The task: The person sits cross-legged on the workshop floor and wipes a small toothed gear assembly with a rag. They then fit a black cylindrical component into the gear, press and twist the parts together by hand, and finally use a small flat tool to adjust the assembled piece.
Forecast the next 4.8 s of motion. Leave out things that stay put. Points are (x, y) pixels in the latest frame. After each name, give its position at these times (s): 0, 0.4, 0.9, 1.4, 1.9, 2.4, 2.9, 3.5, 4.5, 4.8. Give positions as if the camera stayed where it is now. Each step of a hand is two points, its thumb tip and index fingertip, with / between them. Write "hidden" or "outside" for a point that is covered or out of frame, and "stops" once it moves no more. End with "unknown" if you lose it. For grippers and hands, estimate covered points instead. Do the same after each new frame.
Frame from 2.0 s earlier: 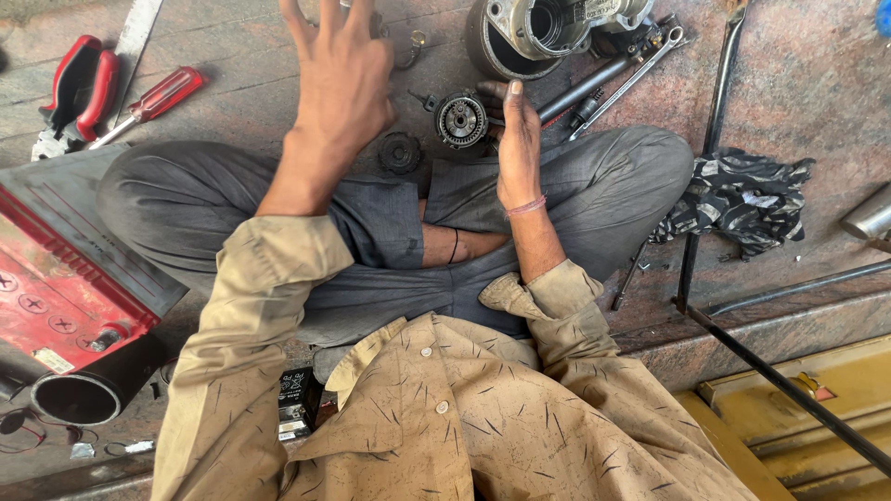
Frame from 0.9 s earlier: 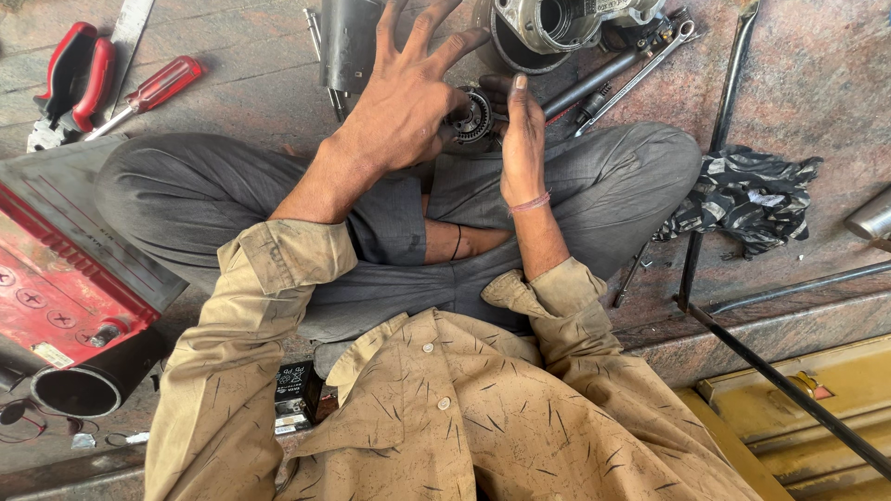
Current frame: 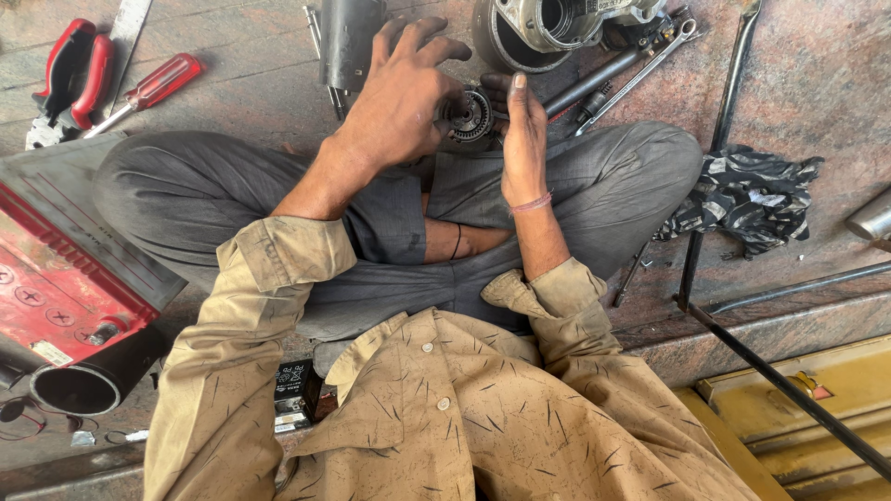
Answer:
left hand: (432, 121)/(457, 107) (356, 83)/(361, 76) (374, 114)/(374, 120) (375, 112)/(374, 110) (458, 149)/(464, 108) (458, 147)/(465, 105) (461, 145)/(468, 107) (458, 141)/(469, 110) (410, 51)/(425, 10) (389, 112)/(387, 103)
right hand: (525, 81)/(484, 83) (525, 80)/(485, 82) (519, 79)/(479, 81) (518, 79)/(477, 81) (518, 78)/(479, 80) (516, 79)/(477, 81) (516, 81)/(476, 83) (517, 80)/(475, 82) (526, 81)/(489, 82) (546, 78)/(510, 80)

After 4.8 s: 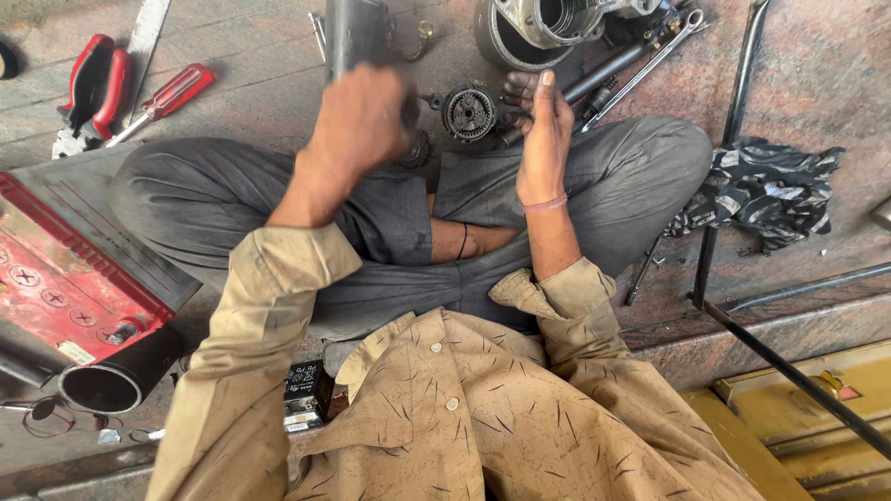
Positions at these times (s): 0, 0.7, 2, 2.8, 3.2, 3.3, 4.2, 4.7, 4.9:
round black notched cap: (416, 147) hidden (487, 121) (493, 106) (476, 116) (477, 116) (492, 113) (501, 115) (485, 113)
left hand: (395, 115)/(394, 106) (402, 152)/(409, 117) (455, 158)/(485, 79) (411, 120)/(435, 66) (420, 118)/(431, 89) (422, 113)/(432, 89) (438, 127)/(459, 80) (465, 121)/(466, 102) (463, 111)/(463, 95)
right hand: (551, 76)/(516, 79) (534, 77)/(499, 78) (525, 158)/(504, 94) (461, 134)/(507, 74) (447, 138)/(493, 89) (448, 135)/(493, 86) (458, 129)/(514, 83) (455, 130)/(521, 85) (446, 147)/(512, 75)

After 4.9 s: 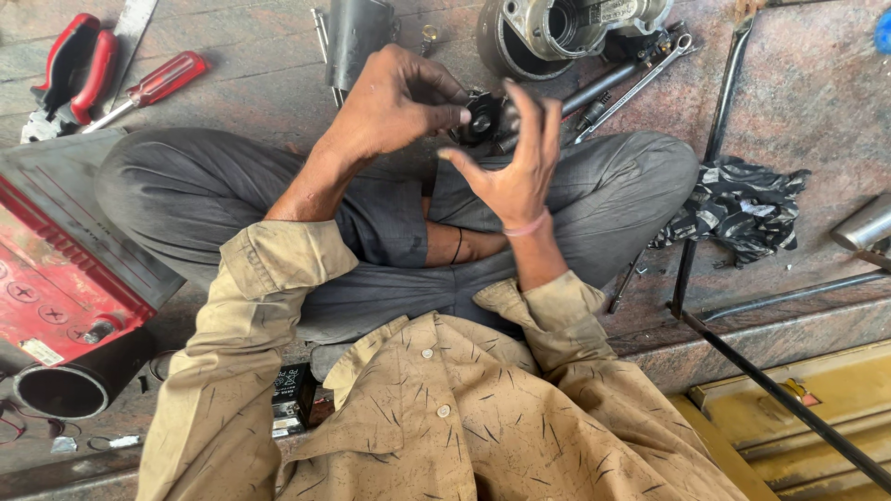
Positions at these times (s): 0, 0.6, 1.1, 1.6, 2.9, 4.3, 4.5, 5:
toothed gear assembly with lever: (471, 111) (477, 111) (475, 117) (477, 124) (469, 131) stops
round black notched cap: (480, 120) (468, 147) (501, 132) (493, 133) (484, 134) stops
left hand: (460, 117)/(461, 101) (461, 124)/(465, 111) (430, 114)/(446, 74) (447, 135)/(442, 108) (437, 129)/(455, 107) (449, 144)/(448, 113) stops
right hand: (442, 151)/(511, 84) (454, 176)/(470, 111) (463, 143)/(523, 107) (453, 133)/(521, 124) (459, 167)/(491, 100) (458, 166)/(501, 107) (457, 165)/(501, 106) (447, 154)/(525, 115)

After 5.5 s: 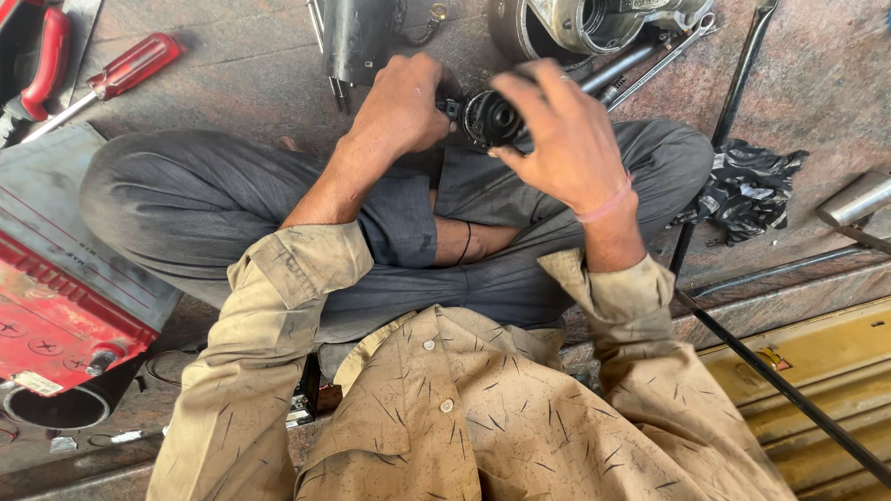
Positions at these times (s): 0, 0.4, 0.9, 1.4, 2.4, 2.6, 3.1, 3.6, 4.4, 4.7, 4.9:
toothed gear assembly with lever: (476, 117) (478, 116) (475, 116) (473, 118) (469, 123) (471, 119) (469, 126) (467, 112) (469, 121) (463, 129) (464, 132)
round black notched cap: (501, 118) (493, 118) (490, 118) (488, 119) (478, 129) (476, 125) (474, 126) (472, 111) (473, 124) (466, 142) (467, 152)
left hand: (449, 124)/(447, 90) (443, 123)/(445, 94) (447, 127)/(445, 91) (449, 135)/(448, 93) (467, 135)/(446, 105) (464, 128)/(439, 100) (459, 127)/(438, 100) (462, 106)/(444, 81) (458, 127)/(438, 102) (453, 156)/(443, 115) (449, 168)/(456, 123)
right hand: (491, 157)/(501, 82) (459, 130)/(518, 108) (467, 155)/(506, 81) (462, 158)/(499, 86) (492, 108)/(486, 97) (497, 106)/(488, 86) (484, 131)/(491, 109) (490, 81)/(486, 87) (483, 99)/(478, 91) (474, 150)/(487, 117) (475, 160)/(488, 132)

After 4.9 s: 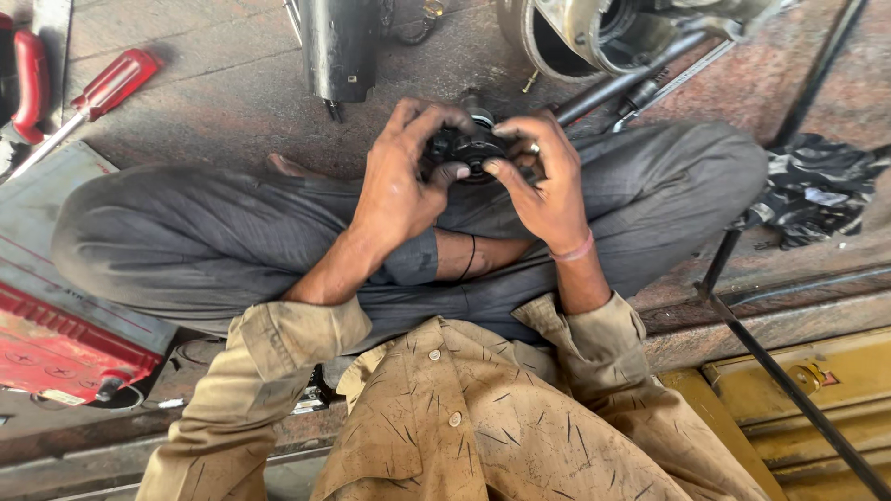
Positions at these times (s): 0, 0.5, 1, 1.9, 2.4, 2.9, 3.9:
toothed gear assembly with lever: (475, 132) (476, 140) (472, 144) (486, 141) (486, 130) (474, 124) (449, 85)
round black notched cap: (477, 154) (477, 170) (472, 175) (498, 169) (496, 155) (481, 135) (453, 81)
black and white patterned rag: (816, 189) (816, 189) (816, 189) (816, 189) (816, 189) (816, 189) (778, 179)
left hand: (458, 172)/(464, 125) (458, 187)/(468, 144) (457, 198)/(458, 151) (487, 195)/(484, 143) (484, 180)/(469, 130) (465, 155)/(447, 107) (456, 122)/(462, 44)
right hand: (487, 161)/(502, 131) (485, 181)/(505, 148) (478, 189)/(501, 158) (500, 179)/(511, 156) (513, 155)/(523, 128) (509, 128)/(513, 112) (814, 172)/(803, 171)

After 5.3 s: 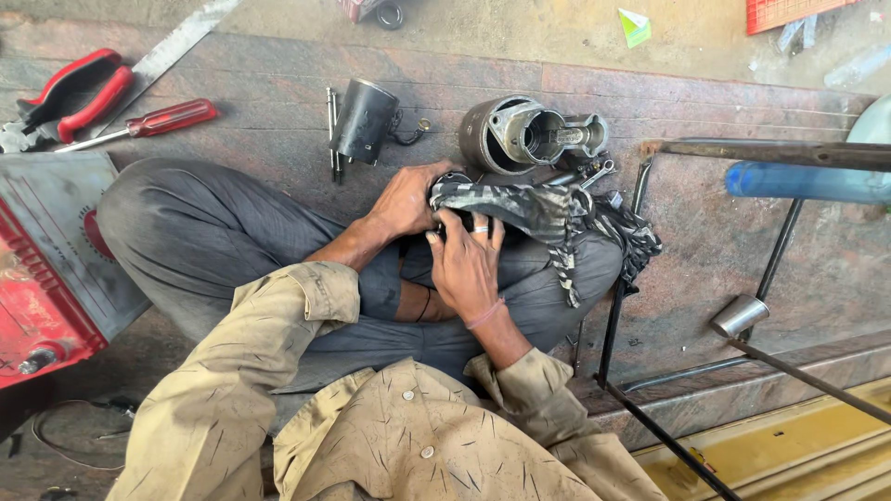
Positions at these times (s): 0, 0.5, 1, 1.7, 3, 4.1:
toothed gear assembly with lever: hidden (450, 200) (457, 200) hidden (429, 183) (430, 181)
black and white patterned rag: (550, 216) (547, 207) (552, 211) (547, 208) (637, 241) (608, 306)
left hand: (454, 212)/(461, 170) (452, 213)/(459, 174) (455, 215)/(465, 172) (443, 211)/(460, 166) (431, 206)/(439, 159) (430, 206)/(438, 157)
right hand: (430, 236)/(442, 209) (437, 225)/(466, 193) (442, 246)/(465, 226) (425, 220)/(453, 193) (731, 272)/(723, 269) (674, 326)/(694, 319)

